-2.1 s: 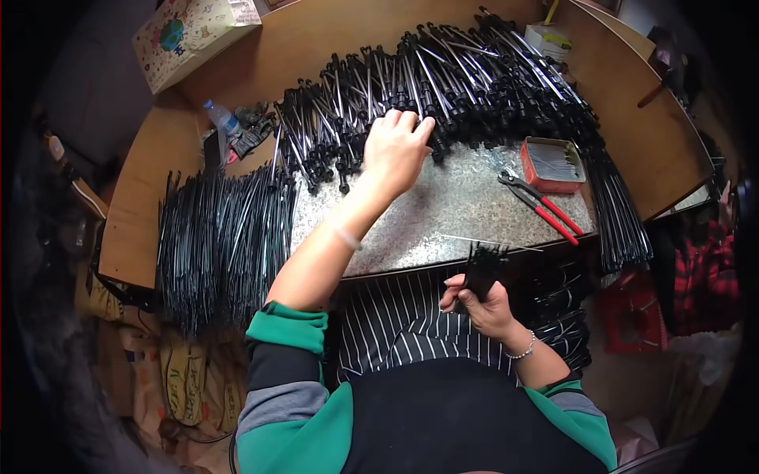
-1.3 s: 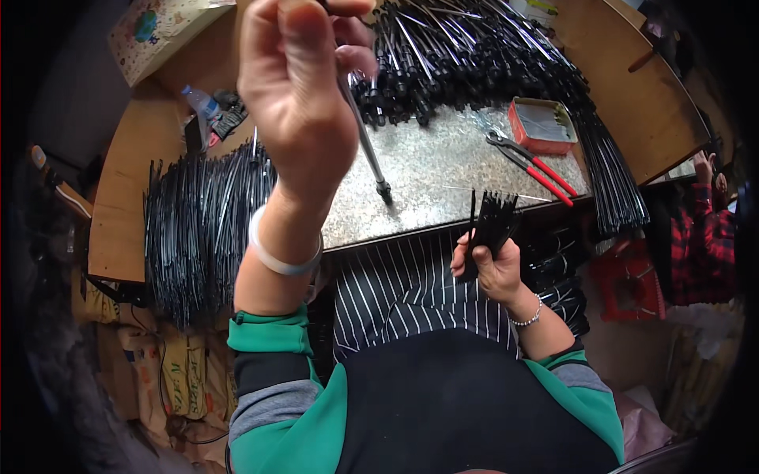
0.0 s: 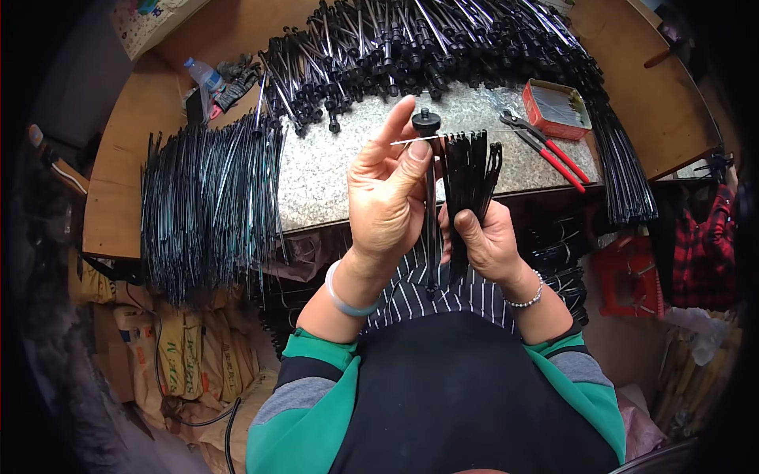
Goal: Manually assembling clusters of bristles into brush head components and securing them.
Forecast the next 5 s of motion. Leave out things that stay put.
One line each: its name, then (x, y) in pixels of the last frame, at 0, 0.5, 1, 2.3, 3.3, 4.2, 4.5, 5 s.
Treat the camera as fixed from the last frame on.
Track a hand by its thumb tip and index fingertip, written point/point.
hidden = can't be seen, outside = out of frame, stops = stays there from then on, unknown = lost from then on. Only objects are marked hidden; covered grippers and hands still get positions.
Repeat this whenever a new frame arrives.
bundle of black ribs threaded on wire: (468, 184) (463, 178) (461, 182) (462, 177) (456, 182) (453, 184) (452, 189) (453, 191)
metal shaft with black plastic hubs: (429, 196) (430, 198) (437, 189) (446, 186) (444, 186) (441, 183) (443, 186) (446, 188)
left hand: (422, 148)/(404, 99) (427, 148)/(412, 101) (426, 140)/(425, 106) (434, 139)/(438, 115) (427, 151)/(429, 126) (435, 150)/(428, 120) (440, 158)/(431, 129) (437, 164)/(435, 133)
right hand: (462, 216)/(441, 221) (461, 208)/(439, 217) (455, 202)/(436, 191) (460, 187)/(454, 177) (445, 196)/(444, 187) (448, 204)/(478, 166) (450, 210)/(468, 172) (461, 197)/(464, 182)

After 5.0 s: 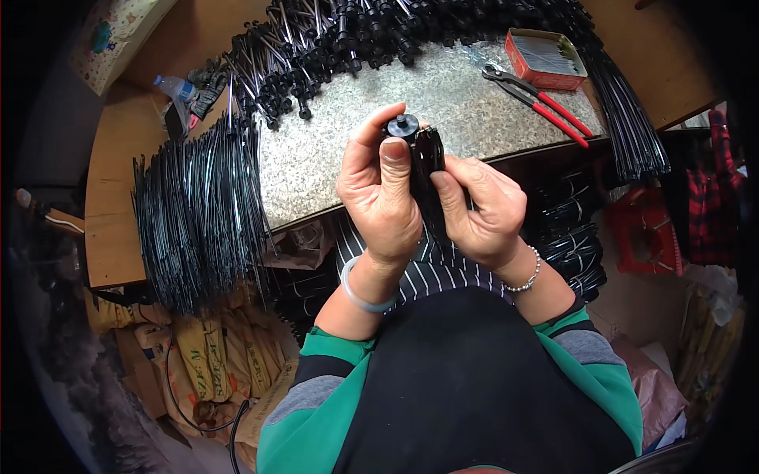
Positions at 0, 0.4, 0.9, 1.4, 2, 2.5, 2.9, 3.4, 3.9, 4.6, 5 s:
bundle of black ribs threaded on wire: (426, 168) (424, 173) (419, 175) (405, 180) (355, 203) (350, 188) (356, 181) (361, 184) (370, 201) (372, 196) (372, 193)
metal shaft with black plastic hubs: (416, 166) (418, 169) (414, 168) (400, 174) (352, 198) (349, 182) (354, 175) (359, 178) (369, 194) (372, 189) (372, 187)
red-handled pincers: (536, 100) (536, 100) (536, 100) (536, 100) (536, 100) (506, 122) (465, 165) (465, 170) (465, 199) (467, 195) (472, 190)
left hand: (397, 142)/(394, 105) (386, 142)/(396, 108) (360, 135)/(403, 105) (366, 139)/(416, 94) (387, 166)/(391, 145) (376, 153)/(385, 148) (377, 149)/(386, 141) (384, 152)/(392, 140) (400, 170)/(410, 159) (410, 174)/(410, 154) (396, 167)/(406, 156)
right hand: (438, 173)/(438, 155) (435, 170)/(437, 158) (437, 173)/(433, 168) (422, 211)/(417, 194) (504, 153)/(518, 153) (536, 164)/(532, 140) (519, 195)/(507, 162) (523, 196)/(531, 173) (515, 219)/(500, 172) (506, 244)/(513, 218) (511, 241)/(518, 214)

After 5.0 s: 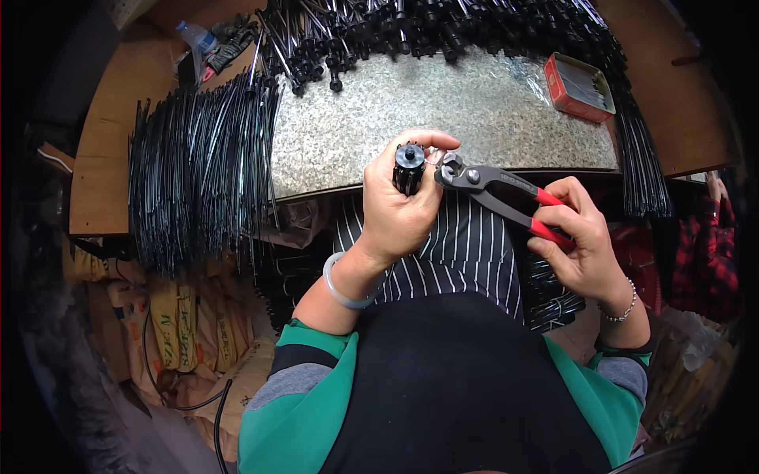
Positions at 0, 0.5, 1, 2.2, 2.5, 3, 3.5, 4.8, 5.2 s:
bundle of black ribs threaded on wire: (407, 178) (410, 182) (415, 190) (425, 182) (411, 167) (463, 136) (464, 71) (475, 83) (469, 81)
metal shaft with black plastic hubs: (408, 172) (411, 176) (416, 184) (427, 176) (413, 161) (507, 150) (458, 25) (474, 16) (469, 12)
red-handled pincers: (505, 196) (506, 198) (493, 241) (507, 202) (510, 175) (556, 130) stops
left hand: (436, 157)/(450, 148) (452, 165)/(453, 147) (456, 166)/(465, 157) (465, 164)/(475, 157) (444, 157)/(456, 119) (333, 89)/(384, 68) (488, 87)/(456, 25) (505, 28)/outside (511, 39)/outside
right hand: (531, 251)/(542, 226) (533, 254)/(543, 228) (523, 338)/(517, 274) (536, 242)/(532, 215) (542, 211)/(548, 177) (481, 217)/(518, 105) (441, 126)/(461, 46) (481, 76)/(491, 57) (477, 83)/(491, 72)

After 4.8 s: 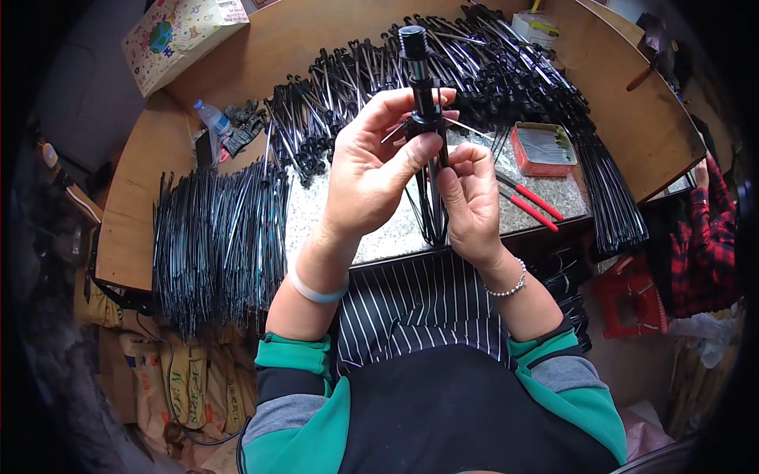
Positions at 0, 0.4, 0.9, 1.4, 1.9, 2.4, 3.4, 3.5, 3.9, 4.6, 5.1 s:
bundle of black ribs threaded on wire: (432, 184) (427, 183) (428, 184) (436, 188) (439, 197) (438, 201) (438, 188) (436, 189) (431, 196) (439, 190) (430, 187)
metal shaft with black plastic hubs: (427, 130) (423, 128) (421, 131) (423, 145) (430, 157) (432, 159) (442, 131) (440, 131) (428, 150) (435, 142) (420, 137)
left hand: (443, 144)/(433, 93) (451, 148)/(422, 103) (440, 151)/(407, 106) (435, 165)/(420, 118) (449, 182)/(418, 140) (449, 182)/(411, 144) (410, 220)/(315, 102) (337, 244)/(219, 137) (421, 166)/(405, 94) (434, 150)/(432, 107) (417, 142)/(418, 97)
right hand: (439, 174)/(447, 155) (436, 181)/(446, 169) (433, 184)/(454, 168) (449, 194)/(460, 182) (441, 206)/(449, 176) (449, 202)/(451, 179) (440, 183)/(442, 147) (443, 183)/(440, 147) (437, 193)/(415, 167) (442, 198)/(448, 180) (425, 195)/(431, 184)

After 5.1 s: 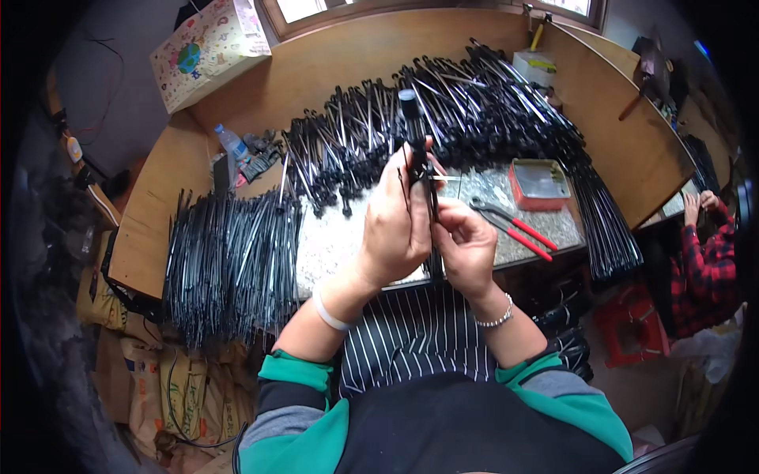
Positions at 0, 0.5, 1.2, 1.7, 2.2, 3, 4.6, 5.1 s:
bundle of black ribs threaded on wire: (429, 219) (420, 203) (410, 222) (414, 279) (417, 292) (381, 280) (375, 288) (381, 285)
metal shaft with black plastic hubs: (421, 175) (415, 175) (377, 182) (418, 264) (421, 279) (376, 263) (369, 272) (376, 270)
red-handled pincers: (514, 226) (514, 226) (514, 226) (514, 226) (514, 226) (502, 218) (439, 317) (435, 295)
left hand: (417, 180)/(419, 141) (439, 197)/(420, 142) (411, 190)/(381, 143) (434, 270)/(442, 243) (431, 286)/(439, 258) (403, 260)/(409, 240) (403, 274)/(409, 248) (406, 271)/(416, 254)
right hand: (425, 227)/(431, 217) (420, 229)/(427, 221) (429, 258)/(429, 235) (421, 297)/(447, 251) (431, 299)/(444, 282) (519, 253)/(524, 250) (469, 367)/(453, 343) (467, 322)/(448, 290)

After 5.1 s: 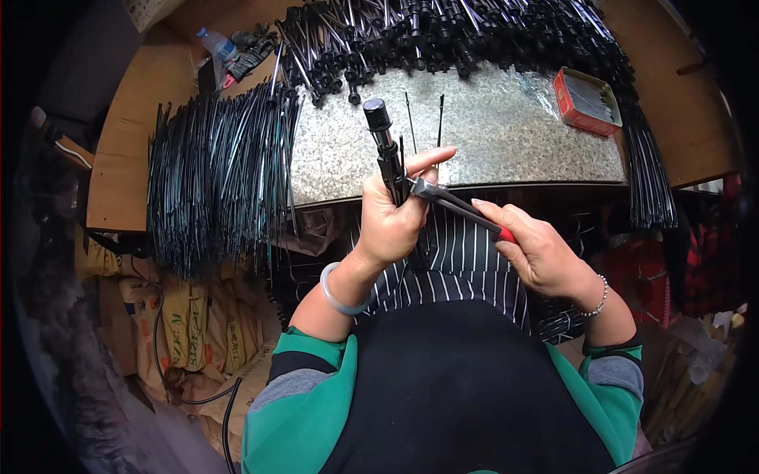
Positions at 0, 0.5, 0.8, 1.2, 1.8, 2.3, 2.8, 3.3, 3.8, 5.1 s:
bundle of black ribs threaded on wire: (398, 192) (401, 217) (429, 223) (633, 153) (642, 152) hidden hidden hidden hidden hidden
metal shaft with black plastic hubs: (393, 172) (369, 164) (402, 198) (635, 141) (638, 137) hidden hidden hidden hidden hidden
red-handled pincers: (466, 210) (491, 145) (540, 125) stops
bundle of thin black ribs: hidden hidden hidden hidden hidden (271, 132) (271, 124) (278, 121) (268, 100) (476, 134)
left hand: (433, 176)/(447, 154) (407, 147)/(418, 108) (369, 130)/(382, 102) (388, 141)/(379, 107) (459, 183)/(459, 157) (284, 142)/(255, 141) (281, 137)/(267, 133) (282, 136)/(272, 135) (270, 109)/(272, 121) (461, 246)/(473, 243)
right hand: (501, 248)/(482, 205) (518, 177)/(523, 154) (468, 232)/(470, 172) (612, 196)/(636, 177) (639, 179)/(637, 158) (555, 162)/(564, 135) (585, 162)/(588, 155) (591, 163)/(593, 157) (567, 159)/(582, 135) (454, 114)/(471, 77)

